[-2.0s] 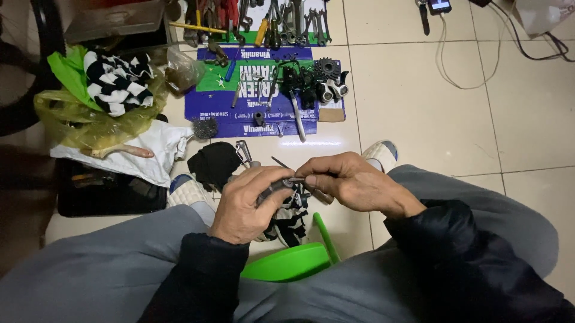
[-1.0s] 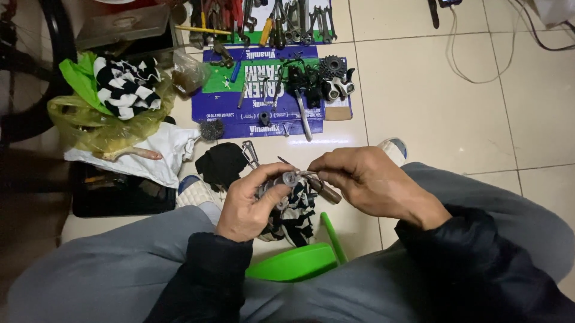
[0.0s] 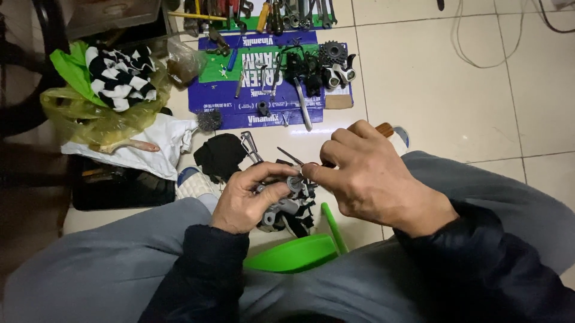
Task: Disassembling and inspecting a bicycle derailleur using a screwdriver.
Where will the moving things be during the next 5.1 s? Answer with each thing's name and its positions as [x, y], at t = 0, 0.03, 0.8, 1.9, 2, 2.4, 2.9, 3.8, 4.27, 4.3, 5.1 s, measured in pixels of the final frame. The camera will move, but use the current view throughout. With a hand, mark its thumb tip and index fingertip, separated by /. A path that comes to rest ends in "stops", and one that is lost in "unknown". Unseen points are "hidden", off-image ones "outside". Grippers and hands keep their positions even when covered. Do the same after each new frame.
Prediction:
grey cast metal housing: [286, 196] [286, 196] [290, 203] [286, 198] [286, 196] [281, 179] [278, 177] [287, 171] [253, 160] [253, 160] [264, 160]
wooden-handled screwdriver: [325, 165] [325, 165] [307, 187] [305, 181] [304, 179] [305, 174] [304, 173] [313, 151] [285, 179] [283, 180] [279, 170]
left hand: [287, 188]/[295, 174] [287, 188]/[295, 175] [289, 195]/[294, 181] [286, 188]/[293, 175] [288, 188]/[293, 174] [292, 185]/[292, 166] [288, 182]/[288, 166] [278, 173]/[282, 157] [224, 150]/[229, 146] [225, 150]/[229, 145] [236, 153]/[239, 150]
right hand: [331, 163]/[309, 167] [331, 164]/[309, 169] [315, 184]/[301, 185] [313, 181]/[303, 175] [313, 180]/[304, 174] [319, 179]/[301, 170] [314, 179]/[300, 167] [320, 162]/[308, 147] [298, 201]/[282, 181] [295, 203]/[279, 180] [297, 179]/[294, 174]

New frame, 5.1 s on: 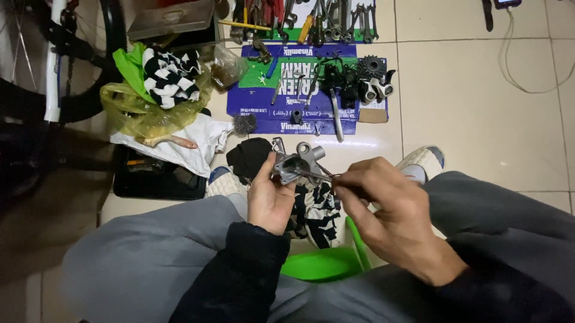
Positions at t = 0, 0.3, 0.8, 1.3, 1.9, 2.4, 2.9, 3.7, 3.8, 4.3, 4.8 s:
grey cast metal housing: [297, 166] [304, 168] [307, 163] [324, 169] [326, 170] [321, 167] [314, 168] [311, 172] [311, 171] [306, 166] [303, 167]
wooden-handled screwdriver: [322, 178] [318, 180] [328, 174] hidden hidden hidden hidden hidden hidden [318, 190] [313, 182]
left hand: [271, 157]/[274, 154] [274, 158]/[280, 157] [279, 156]/[276, 145] [330, 183]/[325, 163] [333, 184]/[323, 164] [329, 179]/[313, 160] [318, 174]/[303, 155] [302, 165]/[293, 149] [301, 165]/[292, 150] [286, 156]/[281, 137] [279, 155]/[284, 153]
right hand: [339, 187]/[336, 182] [326, 191]/[323, 185] [338, 187]/[344, 173] [320, 195]/[320, 184] [330, 182]/[329, 176] [325, 185]/[319, 181] [319, 190]/[312, 180] [324, 198]/[318, 187] [325, 199]/[318, 188] [323, 197]/[327, 193] [320, 189]/[327, 187]

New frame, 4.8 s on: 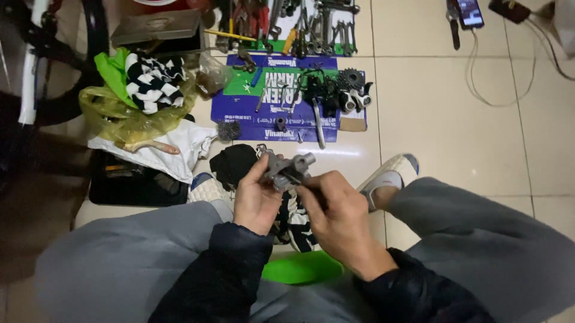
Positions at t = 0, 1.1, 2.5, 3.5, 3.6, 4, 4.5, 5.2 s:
grey cast metal housing: [287, 170] [287, 177] [288, 166] [253, 158] [249, 159] [231, 169] [238, 173] [245, 173]
dirty black and beige checkered rag: [292, 221] [292, 221] [292, 221] [292, 221] [292, 221] [251, 189] [253, 187] [258, 187]
left hand: [264, 158]/[269, 157] [267, 161]/[268, 157] [261, 158]/[262, 144] [225, 151]/[231, 152] [222, 154]/[229, 158] [203, 164]/[213, 165] [210, 176]/[215, 173] [221, 179]/[225, 173]
right hand: [303, 189]/[310, 187] [311, 183]/[312, 185] [303, 197]/[309, 196] [313, 193]/[312, 186] [309, 199]/[311, 191] [295, 194]/[294, 189] [293, 187]/[285, 177] [281, 182]/[277, 170]

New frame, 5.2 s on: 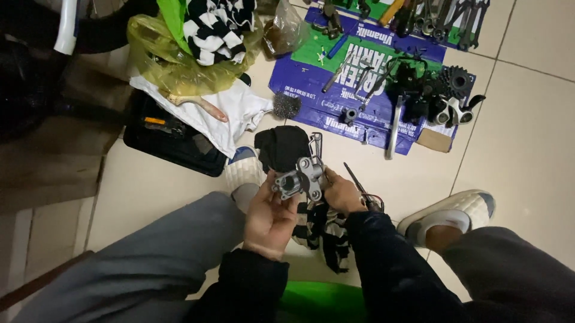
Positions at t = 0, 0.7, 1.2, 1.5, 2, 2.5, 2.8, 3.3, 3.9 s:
grey cast metal housing: [300, 179] [323, 172] [346, 191] [353, 197] [362, 203] [370, 210] [365, 209] [368, 214] [364, 208]
wooden-handled screwdriver: hidden hidden hidden hidden hidden [374, 242] [374, 256] [367, 238] hidden
dirty black and beige checkered rag: [323, 226] [326, 266] outside outside outside outside [345, 310] outside [350, 320]
left hand: [271, 179]/[276, 172] [292, 168]/[296, 164] [316, 183]/[329, 184] [327, 187]/[335, 188] [355, 212]/[335, 171] [362, 209]/[358, 195] [352, 203]/[349, 193] [347, 198]/[354, 199] [360, 210]/[338, 177]
right hand: [328, 184]/[326, 167] [340, 230]/[323, 202] [367, 248]/[358, 207] [364, 248]/[359, 209] [365, 253]/[358, 218] [372, 264]/[373, 241] [380, 283]/[378, 257] [375, 259]/[374, 238] [370, 246]/[365, 236]

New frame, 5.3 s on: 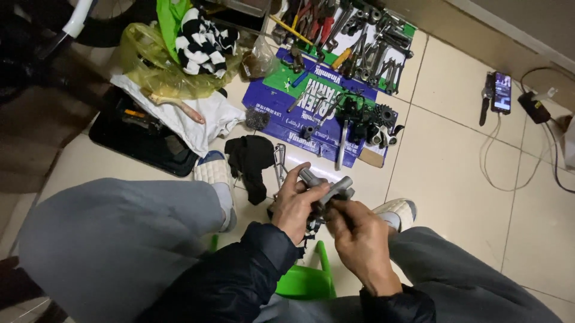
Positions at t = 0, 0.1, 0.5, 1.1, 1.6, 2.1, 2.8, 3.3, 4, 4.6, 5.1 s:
grey cast metal housing: [328, 188] [328, 188] [330, 184] [330, 184] [329, 182] [329, 183] [329, 181] [319, 173] [315, 176] [318, 176] [325, 174]
left hand: [324, 184]/[311, 163] [323, 184]/[312, 163] [323, 178]/[318, 158] [325, 179]/[311, 156] [328, 179]/[313, 155] [329, 181]/[315, 155] [324, 176]/[312, 151] [311, 167]/[304, 159] [309, 168]/[299, 165] [311, 174]/[305, 166] [320, 170]/[312, 157]
right hand: [333, 214]/[330, 203] [334, 215]/[332, 204] [341, 213]/[336, 208] [333, 211]/[329, 205] [332, 211]/[328, 203] [329, 214]/[330, 210] [331, 209]/[328, 204] [338, 212]/[334, 209] [342, 216]/[336, 214] [335, 209]/[332, 208] [334, 207]/[334, 201]

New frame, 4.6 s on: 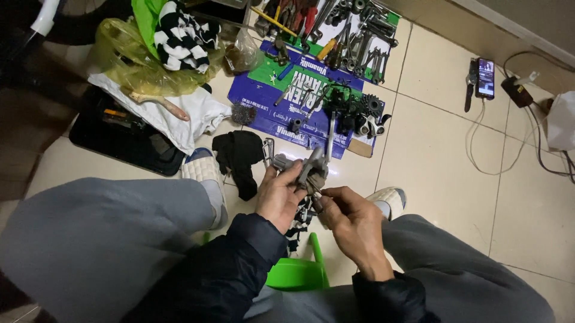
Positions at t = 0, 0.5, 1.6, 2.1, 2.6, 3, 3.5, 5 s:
grey cast metal housing: [305, 168] [311, 165] [307, 164] [307, 163] [309, 169] [314, 169] [288, 149] [318, 168]
wooden-handled screwdriver: [315, 190] [317, 189] [314, 186] [315, 186] [313, 187] [319, 191] [329, 188] [350, 163]
left hand: [297, 166]/[291, 159] [306, 162]/[298, 149] [295, 161]/[290, 163] [295, 160]/[293, 159] [298, 165]/[295, 165] [303, 166]/[302, 164] [297, 159]/[286, 142] [319, 180]/[317, 161]
right hand: [322, 199]/[319, 199] [321, 197]/[321, 192] [317, 196]/[322, 179] [317, 197]/[316, 181] [316, 196]/[314, 179] [323, 196]/[317, 188] [341, 202]/[330, 190] [355, 179]/[354, 167]

